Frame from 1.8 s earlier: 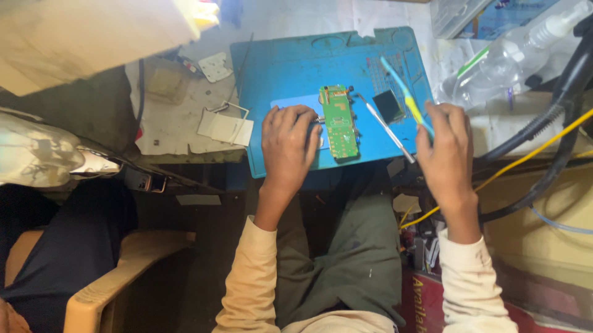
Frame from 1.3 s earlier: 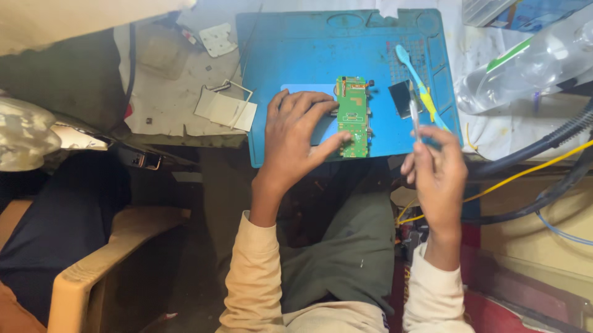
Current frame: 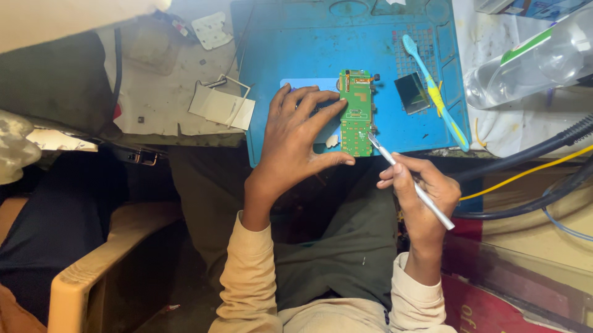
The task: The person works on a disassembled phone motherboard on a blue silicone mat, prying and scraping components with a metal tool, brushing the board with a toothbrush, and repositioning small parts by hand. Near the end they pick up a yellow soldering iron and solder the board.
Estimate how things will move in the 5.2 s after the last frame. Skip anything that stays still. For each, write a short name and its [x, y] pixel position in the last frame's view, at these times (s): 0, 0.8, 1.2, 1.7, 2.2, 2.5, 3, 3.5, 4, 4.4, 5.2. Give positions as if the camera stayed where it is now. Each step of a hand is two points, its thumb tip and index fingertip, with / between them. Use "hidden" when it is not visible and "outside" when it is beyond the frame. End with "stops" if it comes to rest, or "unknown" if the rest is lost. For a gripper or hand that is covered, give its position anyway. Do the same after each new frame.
silver metal scalpel: [410, 181] [400, 186] [399, 185] [401, 186] [398, 185] [398, 187] [400, 187] [401, 187] [392, 189] [406, 189] [401, 190]
right hand: [397, 165]/[393, 156] [389, 168]/[386, 159] [389, 167]/[386, 160] [390, 168]/[387, 160] [388, 168]/[385, 161] [388, 167]/[384, 161] [388, 165]/[384, 161] [387, 166]/[384, 160] [382, 173]/[384, 160] [397, 164]/[388, 160] [389, 163]/[382, 158]

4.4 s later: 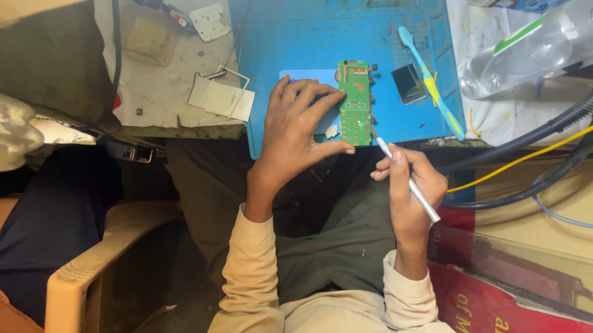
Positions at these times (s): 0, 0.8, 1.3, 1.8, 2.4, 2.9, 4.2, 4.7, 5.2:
blue and yellow toothbrush: [430, 83] [430, 83] [430, 83] [431, 86] [422, 138] [405, 175] [378, 186] [390, 182] [374, 178]
silver metal scalpel: [406, 176] [404, 176] [401, 174] [388, 64] stops
left hand: [354, 152]/[339, 93] [355, 152]/[339, 93] [355, 151]/[340, 91] [355, 153]/[340, 94] [355, 152]/[339, 95] [353, 151]/[336, 95] [350, 157]/[338, 97] [338, 139]/[341, 99] [339, 136]/[341, 97]
right hand: [397, 151]/[387, 148] [390, 150]/[382, 147] [389, 151]/[381, 146] [422, 80]/[425, 48] [429, 156]/[429, 140] [411, 193]/[405, 163] [388, 207]/[384, 178] [393, 203]/[393, 177] [382, 193]/[382, 168]

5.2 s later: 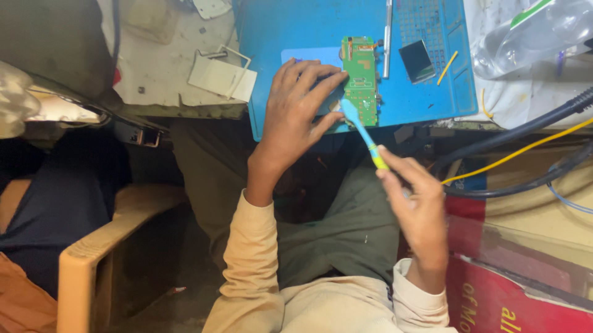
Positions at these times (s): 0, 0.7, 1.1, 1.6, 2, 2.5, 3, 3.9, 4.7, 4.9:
blue and yellow toothbrush: [378, 160] [446, 76] stops
green phone motherboard: [359, 81] [361, 84] [355, 81] [355, 80] [357, 76] [410, 54] [375, 75] [357, 82] stops
light blue circuit board holder: [321, 56] [333, 81] [328, 85] [328, 82] [327, 84] [341, 84] [337, 83] [324, 57] stops
left hand: [342, 116]/[343, 73] [352, 78]/[339, 75] [343, 75]/[330, 76] [340, 78]/[330, 77] [340, 86]/[333, 80] [335, 85]/[330, 79] [334, 85]/[332, 80] [335, 90]/[348, 65] stops
right hand: [386, 175]/[386, 149] [401, 118]/[414, 94] [339, 130]/[365, 99] [348, 121]/[363, 110] [343, 123]/[360, 106] [435, 101]/[427, 103] [377, 116]/[390, 102] [363, 120]/[368, 102] [370, 119]/[376, 117] [384, 92]/[398, 75]

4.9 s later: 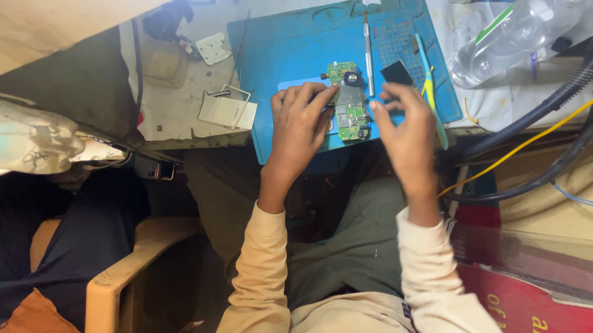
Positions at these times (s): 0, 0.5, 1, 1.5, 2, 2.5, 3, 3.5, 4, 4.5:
light blue circuit board holder: [313, 81] [313, 83] [306, 81] [321, 104] [321, 110] [320, 108] [319, 106] [319, 106] [319, 106] [322, 97]
left hand: [329, 113]/[336, 86] [330, 112]/[330, 91] [331, 115]/[336, 90] [315, 114]/[327, 82] [338, 107]/[327, 77] [338, 59]/[326, 68] [322, 50]/[324, 51] [340, 56]/[344, 45] [316, 43]/[321, 23] [323, 109]/[323, 93]
right hand: [373, 107]/[384, 91] [401, 55]/[398, 45] [364, 80]/[364, 67] [364, 84]/[360, 72] [377, 90]/[372, 85] [393, 85]/[387, 81] [390, 84]/[384, 79] [389, 85]/[383, 80] [390, 91]/[386, 84] [348, 128]/[373, 97]

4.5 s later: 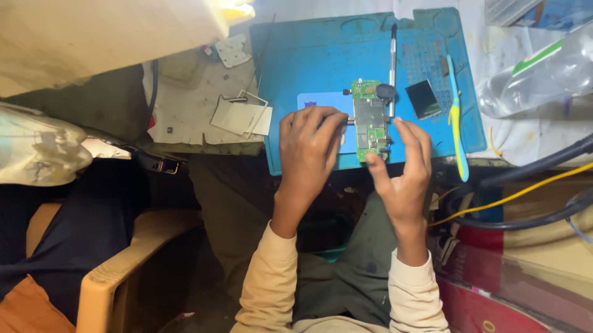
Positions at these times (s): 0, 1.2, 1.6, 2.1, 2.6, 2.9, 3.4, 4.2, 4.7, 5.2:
left hand: [342, 130]/[344, 115] [349, 139]/[351, 121] [351, 151]/[352, 131] [354, 166]/[352, 135] [360, 165]/[351, 131] [360, 166]/[351, 132] [361, 166]/[352, 132] [359, 166]/[353, 137] [359, 164]/[352, 135] [360, 166]/[345, 119]
right hand: [366, 153]/[396, 123] [406, 178]/[409, 158] [376, 167]/[391, 155] [389, 165]/[395, 159] [381, 168]/[391, 170] [386, 174]/[402, 165] [380, 168]/[392, 161] [373, 164]/[384, 159] [374, 162]/[387, 156] [379, 163]/[389, 155]

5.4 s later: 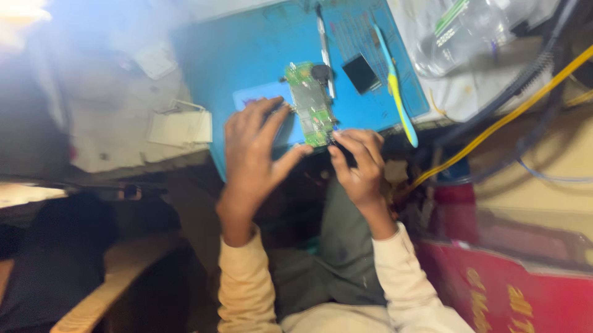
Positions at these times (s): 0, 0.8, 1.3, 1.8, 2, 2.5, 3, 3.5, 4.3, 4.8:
silver metal scalpel: [325, 52] [325, 52] [325, 52] [325, 52] [325, 52] [325, 52] [325, 52] [325, 49] [400, 109] [407, 138]
left hand: [308, 149]/[284, 106] [310, 149]/[285, 106] [312, 147]/[286, 105] [313, 147]/[286, 105] [313, 146]/[287, 105] [313, 146]/[287, 105] [314, 147]/[286, 104] [321, 150]/[285, 102] [317, 145]/[287, 102] [320, 144]/[289, 100]
right hand: [331, 145]/[337, 134] [555, 22]/[555, 24] outside [367, 61]/[369, 62] [335, 64]/[337, 64] [397, 49]/[398, 49] [537, 53]/[534, 53] [322, 36]/[341, 29] [407, 81]/[409, 70] [407, 150]/[398, 127]

